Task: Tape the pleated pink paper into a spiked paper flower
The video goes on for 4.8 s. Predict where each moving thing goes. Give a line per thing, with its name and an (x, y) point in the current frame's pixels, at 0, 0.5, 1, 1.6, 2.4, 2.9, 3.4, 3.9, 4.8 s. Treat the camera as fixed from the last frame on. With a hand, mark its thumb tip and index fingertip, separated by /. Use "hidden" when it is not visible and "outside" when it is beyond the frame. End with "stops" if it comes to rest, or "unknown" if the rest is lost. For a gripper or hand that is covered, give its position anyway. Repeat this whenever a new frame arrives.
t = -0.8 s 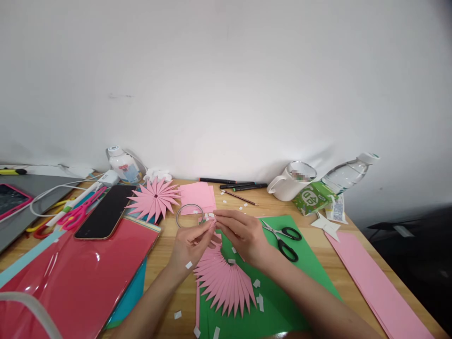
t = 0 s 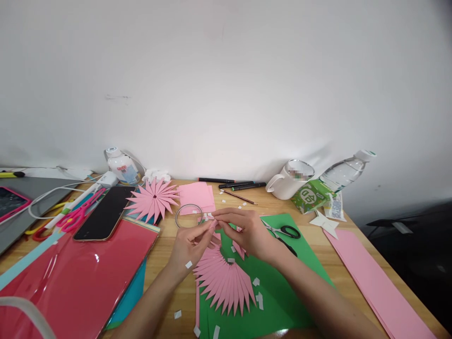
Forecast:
folded pink paper petal: (213, 223) (210, 220) (212, 216) (210, 220) (205, 218) (205, 212) (205, 213) (207, 213) (207, 217)
folded pink paper petal: hidden (243, 238) (243, 238) (247, 231) (231, 214) (220, 229) (219, 220) (214, 221) (210, 223)
left hand: (218, 229)/(225, 224) (212, 224)/(218, 215) (212, 221)/(218, 226) (203, 218)/(211, 237) (200, 214)/(202, 205) (201, 216)/(202, 210) (205, 218)/(202, 217) (209, 220)/(204, 218) (210, 222)/(209, 223)
right hand: (221, 223)/(211, 225) (237, 207)/(235, 218) (247, 229)/(245, 230) (244, 223)/(237, 211) (232, 204)/(229, 207) (222, 231)/(214, 223) (220, 215)/(220, 216) (215, 218)/(216, 221) (210, 227)/(211, 220)

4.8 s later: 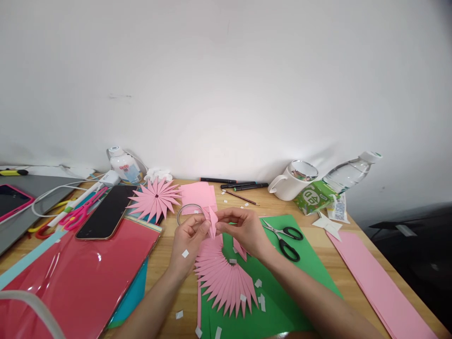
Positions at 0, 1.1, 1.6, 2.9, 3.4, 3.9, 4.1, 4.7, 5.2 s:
left hand: (213, 222)/(211, 223) (208, 221)/(207, 229) (210, 222)/(209, 228) (212, 225)/(210, 227) (216, 227)/(213, 223) (216, 228)/(211, 225) (216, 228)/(211, 225) (216, 227)/(211, 220) (215, 226)/(211, 233)
right hand: (213, 227)/(214, 221) (210, 230)/(212, 224) (210, 226)/(213, 226) (211, 239)/(212, 230) (216, 233)/(214, 223) (215, 235)/(209, 219) (215, 233)/(209, 225) (214, 239)/(215, 225) (210, 239)/(213, 232)

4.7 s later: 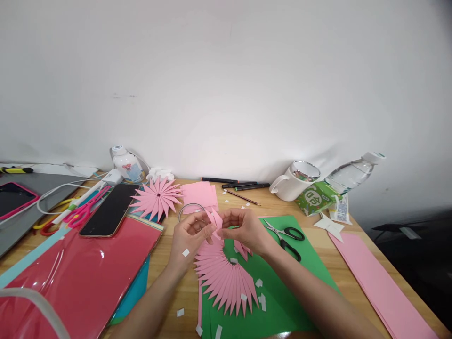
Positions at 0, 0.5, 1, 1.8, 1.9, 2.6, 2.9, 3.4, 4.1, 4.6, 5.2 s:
left hand: (217, 226)/(212, 219) (216, 225)/(212, 232) (215, 224)/(210, 237) (218, 225)/(211, 212) (218, 226)/(207, 210) (213, 226)/(210, 213) (214, 228)/(211, 219) (213, 227)/(211, 216) (214, 225)/(213, 229) (213, 223)/(214, 230) (211, 222)/(212, 236)
right hand: (215, 237)/(216, 224) (211, 238)/(214, 231) (210, 235)/(220, 235) (211, 230)/(218, 231) (214, 224)/(218, 228) (220, 226)/(218, 218) (220, 228)/(217, 222) (219, 226)/(215, 220) (218, 221)/(212, 219) (215, 224)/(213, 221) (212, 230)/(215, 221)

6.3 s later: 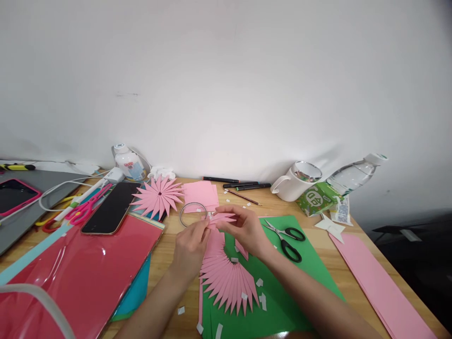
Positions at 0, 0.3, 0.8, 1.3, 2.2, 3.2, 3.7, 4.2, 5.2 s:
left hand: (210, 228)/(212, 225) (223, 224)/(222, 231) (227, 228)/(222, 235) (226, 227)/(220, 235) (229, 230)/(219, 239) stops
right hand: (215, 225)/(216, 209) (221, 226)/(219, 213) (223, 216)/(223, 213) (224, 213)/(222, 215) (221, 220)/(225, 220) (224, 224)/(224, 217) (224, 224)/(222, 218) (224, 223)/(220, 217) (221, 221)/(221, 219)

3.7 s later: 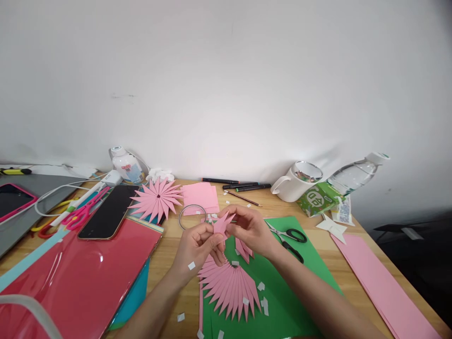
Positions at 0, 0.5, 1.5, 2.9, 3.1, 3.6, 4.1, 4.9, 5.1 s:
folded pink paper petal: (221, 225) (220, 224) (221, 224) (224, 225) (221, 226) (224, 228) (226, 227) (227, 228) (230, 231)
folded pink paper petal: (225, 225) (224, 224) (225, 225) (227, 226) (225, 227) (228, 229) (230, 229) (231, 229) (232, 232)
left hand: (229, 234)/(219, 245) (227, 233)/(220, 243) (229, 234)/(221, 245) (226, 234)/(223, 214) (227, 234)/(223, 214) (228, 237)/(227, 218) (230, 238)/(228, 219) (228, 238)/(228, 221) (234, 242)/(232, 222)
right hand: (224, 227)/(222, 221) (224, 226)/(220, 220) (221, 225)/(221, 222) (225, 226)/(230, 228) (224, 224)/(231, 231) (228, 230)/(232, 235) (232, 226)/(234, 237) (231, 228)/(233, 239) (231, 228)/(237, 240)

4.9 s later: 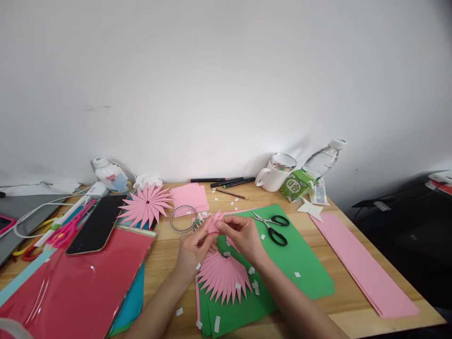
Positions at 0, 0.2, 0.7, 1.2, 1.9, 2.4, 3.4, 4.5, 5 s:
folded pink paper petal: (214, 224) (217, 226) (214, 224) (211, 224) (212, 225) (203, 219) (204, 221) (209, 223) (209, 224)
folded pink paper petal: (218, 224) (219, 227) (217, 225) (214, 226) (215, 226) (206, 221) (208, 223) (212, 223) (212, 224)
folded pink paper petal: (230, 242) (230, 242) (230, 242) (230, 242) (230, 242) (232, 236) (224, 222) (218, 221) (216, 221)
left hand: (216, 233)/(216, 217) (221, 236)/(220, 217) (219, 229)/(212, 232) (216, 227)/(214, 224) (221, 234)/(215, 236) (213, 226)/(210, 225) (216, 229)/(214, 228) (221, 233)/(216, 237) (221, 234)/(214, 240)
right hand: (216, 223)/(220, 233) (217, 223)/(224, 233) (224, 216)/(219, 230) (230, 210)/(225, 213) (225, 224)/(223, 215) (240, 250)/(237, 238) (224, 230)/(220, 220) (219, 234)/(217, 222) (218, 234)/(215, 222)

